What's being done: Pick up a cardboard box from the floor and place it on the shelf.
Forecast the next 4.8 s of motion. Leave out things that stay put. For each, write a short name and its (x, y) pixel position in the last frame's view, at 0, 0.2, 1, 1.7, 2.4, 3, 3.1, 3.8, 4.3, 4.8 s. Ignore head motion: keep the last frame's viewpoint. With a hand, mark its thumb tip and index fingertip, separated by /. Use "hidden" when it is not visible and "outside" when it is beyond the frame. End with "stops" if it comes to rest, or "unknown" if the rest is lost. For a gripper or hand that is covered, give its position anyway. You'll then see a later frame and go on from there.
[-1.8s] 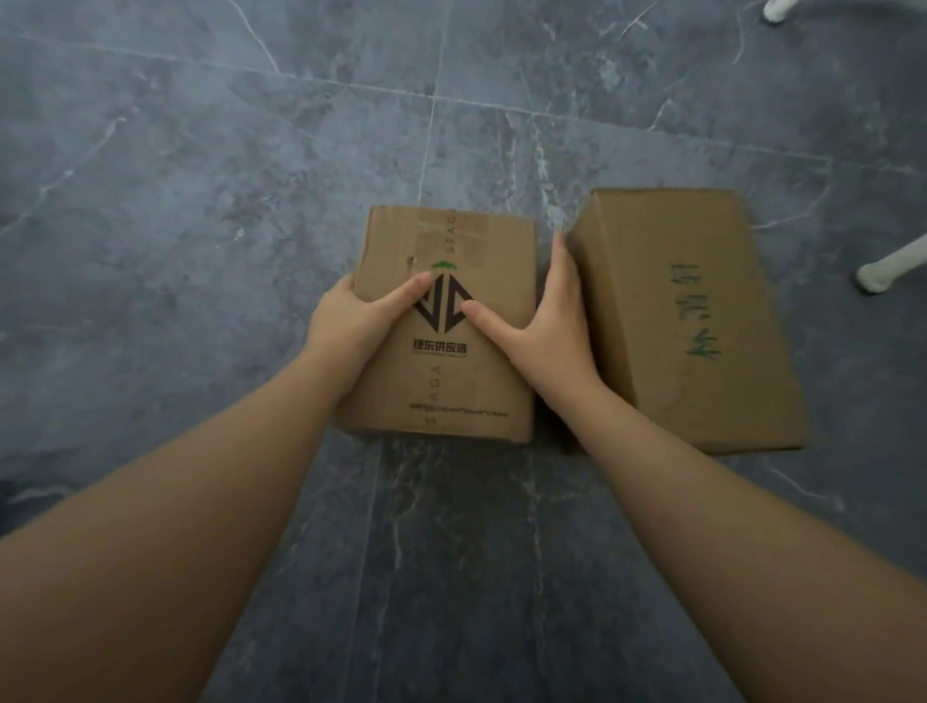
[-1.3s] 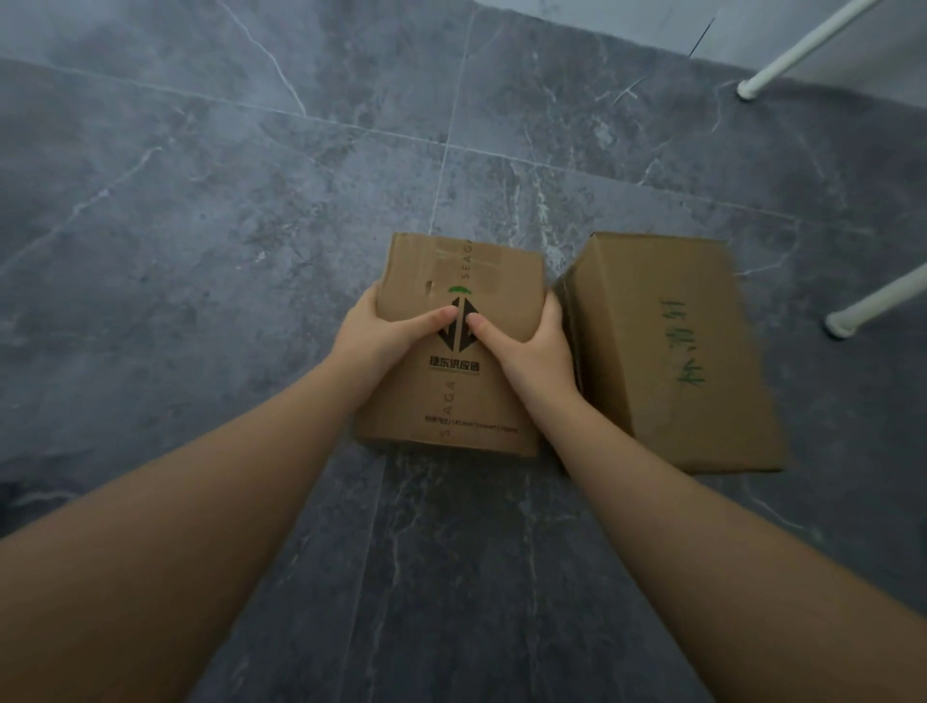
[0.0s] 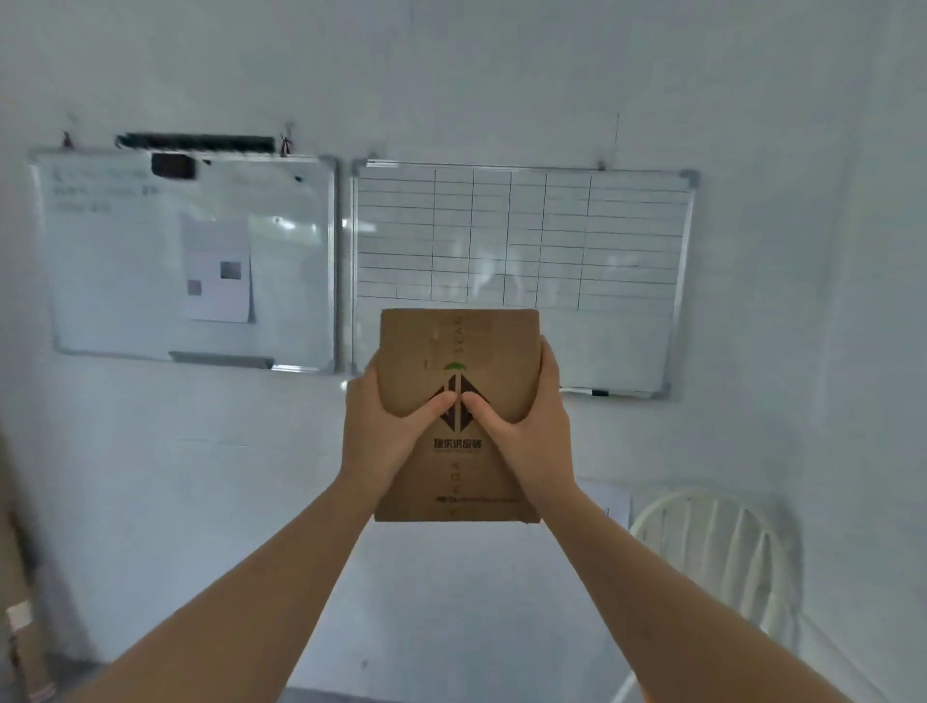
cardboard box with black logo: (458, 415) (457, 357) (487, 167) (490, 158) (508, 179) (515, 209) (508, 212) (478, 209) (455, 248) (423, 274)
left hand: (459, 386)/(397, 340) (459, 331)/(390, 275) (561, 224)/(446, 99) (568, 150)/(417, 48) (507, 198)/(481, 149) (562, 230)/(432, 182) (558, 225)/(425, 188) (406, 207)/(396, 175) (430, 245)/(406, 218) (393, 260)/(377, 236)
right hand: (462, 392)/(538, 330) (465, 334)/(557, 266) (563, 122)/(651, 37) (586, 107)/(649, 97) (495, 124)/(584, 88) (525, 141)/(584, 117) (542, 145)/(579, 123) (527, 243)/(581, 197) (489, 258)/(537, 215) (463, 279)/(528, 236)

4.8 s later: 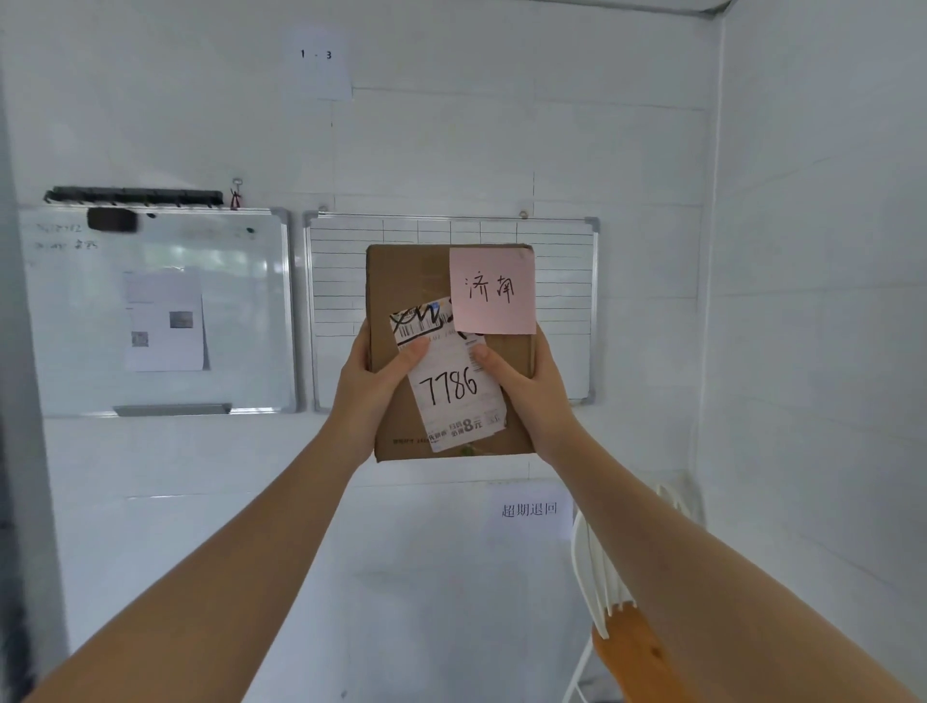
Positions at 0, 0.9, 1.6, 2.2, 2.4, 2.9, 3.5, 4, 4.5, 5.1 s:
cardboard box with black logo: (452, 352) (138, 549) hidden hidden hidden hidden hidden hidden hidden hidden
left hand: (423, 340)/(398, 318) outside unknown
right hand: (470, 349)/(502, 313) (182, 456)/(272, 299) unknown

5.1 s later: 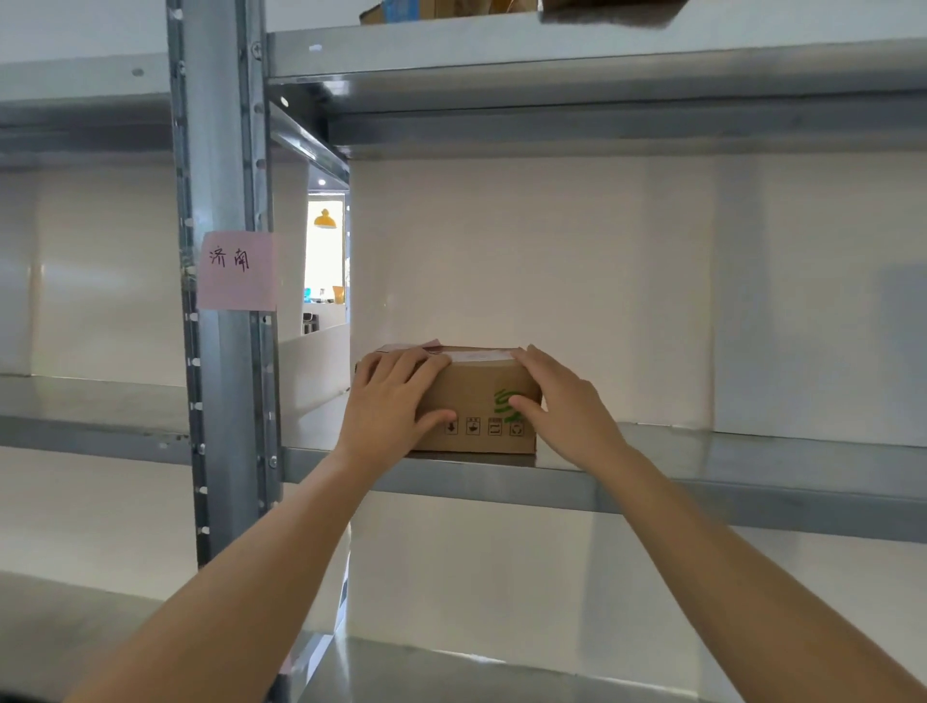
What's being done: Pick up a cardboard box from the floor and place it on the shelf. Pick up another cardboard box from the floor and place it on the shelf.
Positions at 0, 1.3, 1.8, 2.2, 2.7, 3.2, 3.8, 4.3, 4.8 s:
cardboard box with black logo: (456, 400) (627, 435) hidden hidden hidden hidden hidden hidden hidden
left hand: (455, 409)/(441, 371) outside unknown
right hand: (510, 396)/(508, 352) outside unknown

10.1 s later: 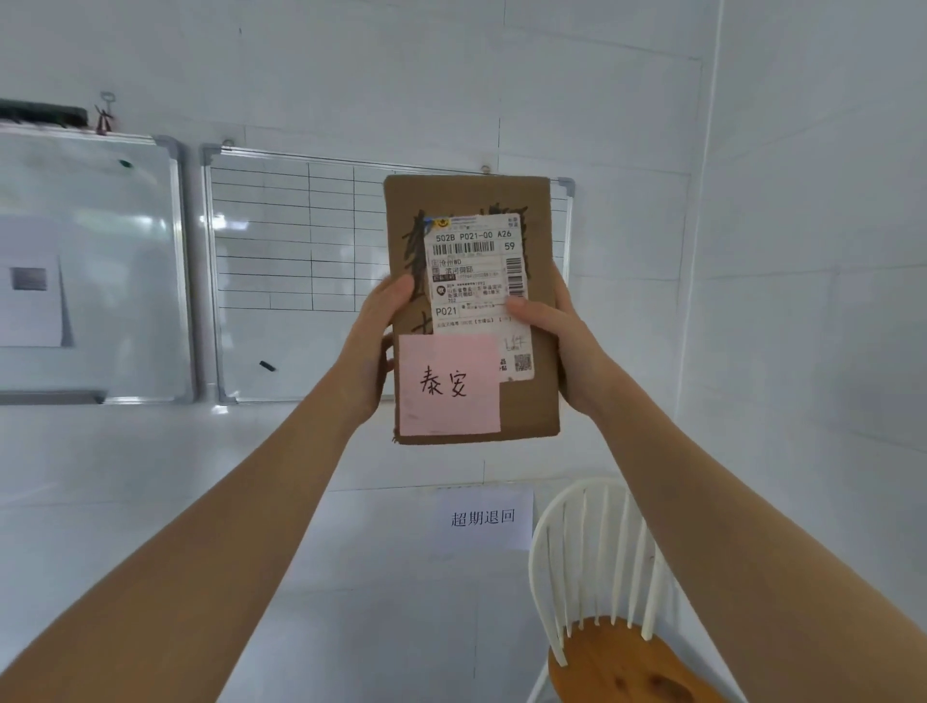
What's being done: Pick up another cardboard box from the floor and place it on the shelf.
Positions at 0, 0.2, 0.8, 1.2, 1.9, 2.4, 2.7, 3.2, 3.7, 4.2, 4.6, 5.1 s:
long cardboard box with green characters: (472, 309) (467, 304) (453, 312) (438, 335) hidden hidden hidden hidden hidden hidden hidden hidden
left hand: (421, 276)/(427, 277) (403, 274)/(432, 275) (414, 294)/(400, 270) (422, 291)/(373, 278) unknown
right hand: (504, 307)/(513, 256) (501, 296)/(492, 267) (483, 300)/(501, 258) (483, 285)/(479, 254) unknown

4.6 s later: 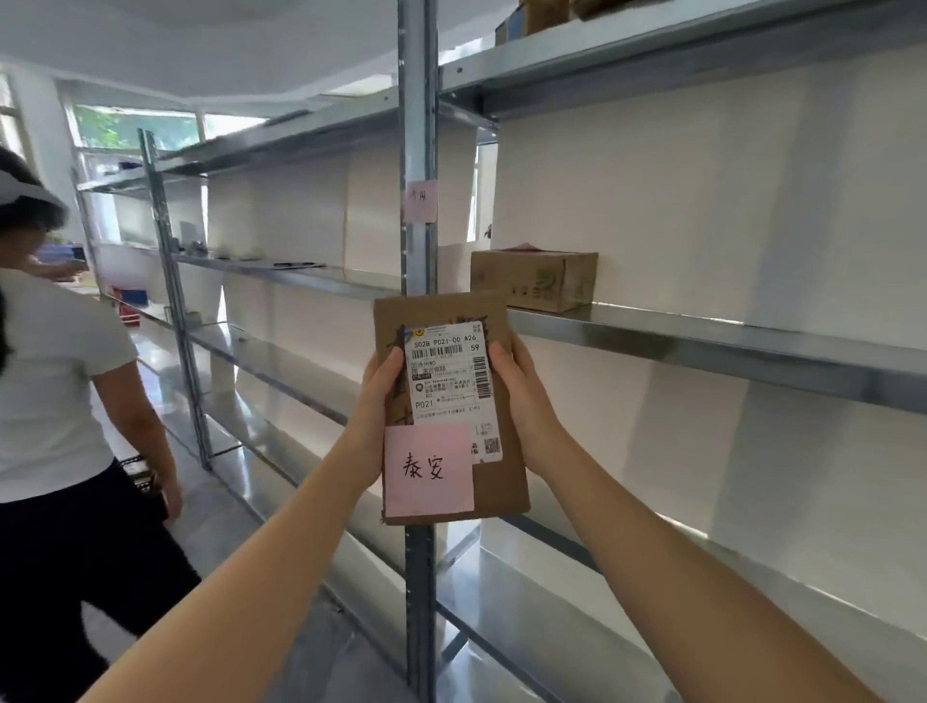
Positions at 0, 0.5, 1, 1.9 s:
long cardboard box with green characters: (449, 407) (477, 459) (490, 447) (494, 453)
left hand: (407, 350)/(427, 357) (448, 424)/(463, 434) (470, 413)/(479, 427) (475, 421)/(485, 428)
right hand: (486, 342)/(489, 324) (506, 410)/(502, 413) (516, 411)/(511, 419) (509, 412)/(503, 436)

